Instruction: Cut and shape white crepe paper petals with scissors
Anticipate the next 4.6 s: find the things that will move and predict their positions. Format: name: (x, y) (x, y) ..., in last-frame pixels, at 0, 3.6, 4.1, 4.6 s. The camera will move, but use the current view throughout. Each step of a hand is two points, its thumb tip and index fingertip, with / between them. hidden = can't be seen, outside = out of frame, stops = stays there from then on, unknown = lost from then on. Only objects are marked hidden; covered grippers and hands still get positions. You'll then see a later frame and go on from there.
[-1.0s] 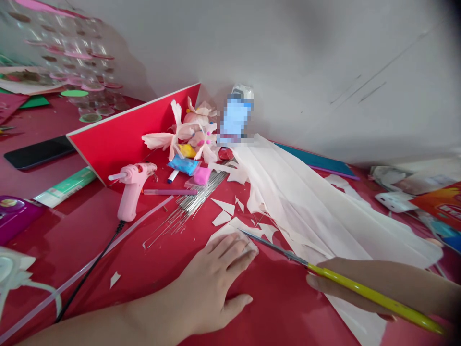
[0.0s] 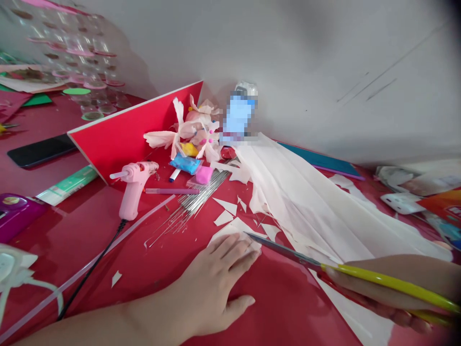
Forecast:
scissors with yellow and red handles: (321, 266) hidden hidden (393, 251)
white crepe paper petal cutout: (235, 231) (235, 235) (236, 235) (242, 245)
left hand: (253, 298)/(262, 252) (257, 299)/(261, 253) (258, 302)/(262, 255) (252, 314)/(267, 264)

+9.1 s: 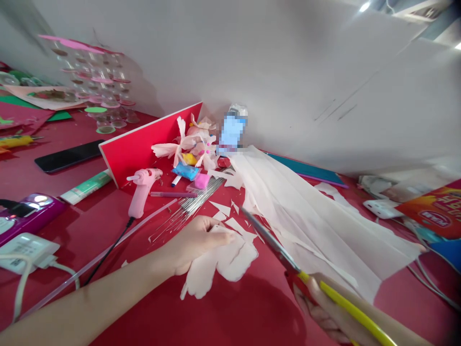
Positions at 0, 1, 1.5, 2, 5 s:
white crepe paper petal cutout: (218, 258) (222, 257) (228, 257) (230, 264) (221, 269)
left hand: (236, 237)/(228, 244) (232, 238)/(239, 232) (231, 245)/(247, 248) (237, 248)/(251, 250) (241, 254)/(252, 256)

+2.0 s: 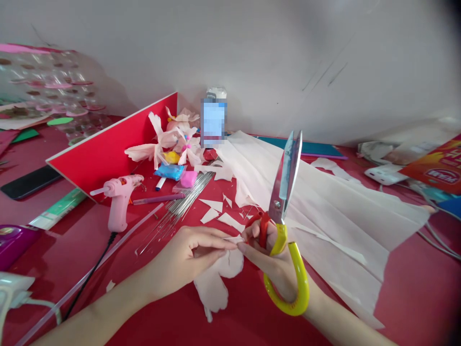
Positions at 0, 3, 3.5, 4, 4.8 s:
scissors with yellow and red handles: (278, 221) hidden hidden (325, 235) (330, 227)
white crepe paper petal cutout: (220, 269) (206, 279) (206, 279) (207, 232) (216, 266)
left hand: (226, 249)/(243, 249) (228, 257)/(240, 258) (226, 255)/(238, 255) (207, 272)/(248, 270) (219, 240)/(228, 234)

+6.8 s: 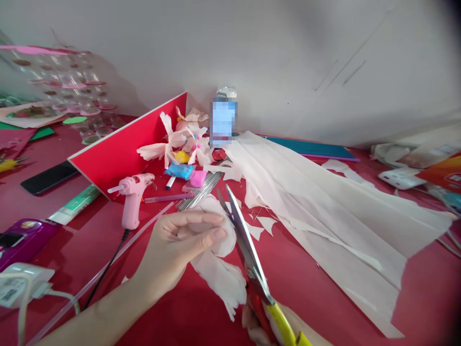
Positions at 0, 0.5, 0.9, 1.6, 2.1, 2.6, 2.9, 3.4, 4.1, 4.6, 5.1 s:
scissors with yellow and red handles: (291, 264) (293, 269) (295, 247) (315, 231) (294, 224) (306, 219) (307, 219) (318, 217) (322, 242) (330, 247) (342, 250)
white crepe paper petal cutout: (218, 255) (213, 235) (238, 265) (239, 268) (244, 240) (247, 241) (247, 241) (247, 241) (247, 241) (247, 241) (249, 259)
white crepe paper petal cutout: hidden hidden hidden hidden hidden hidden hidden (221, 228) (216, 229) (235, 233) (235, 233)
left hand: (224, 230)/(217, 220) (210, 226)/(200, 193) (210, 262)/(236, 270) (222, 248)/(233, 222) (227, 241)/(231, 208) (220, 237)/(233, 242) (217, 232)/(232, 239) (226, 216)/(228, 210) (235, 228)/(231, 215) (224, 253)/(219, 238) (251, 242)/(239, 244)

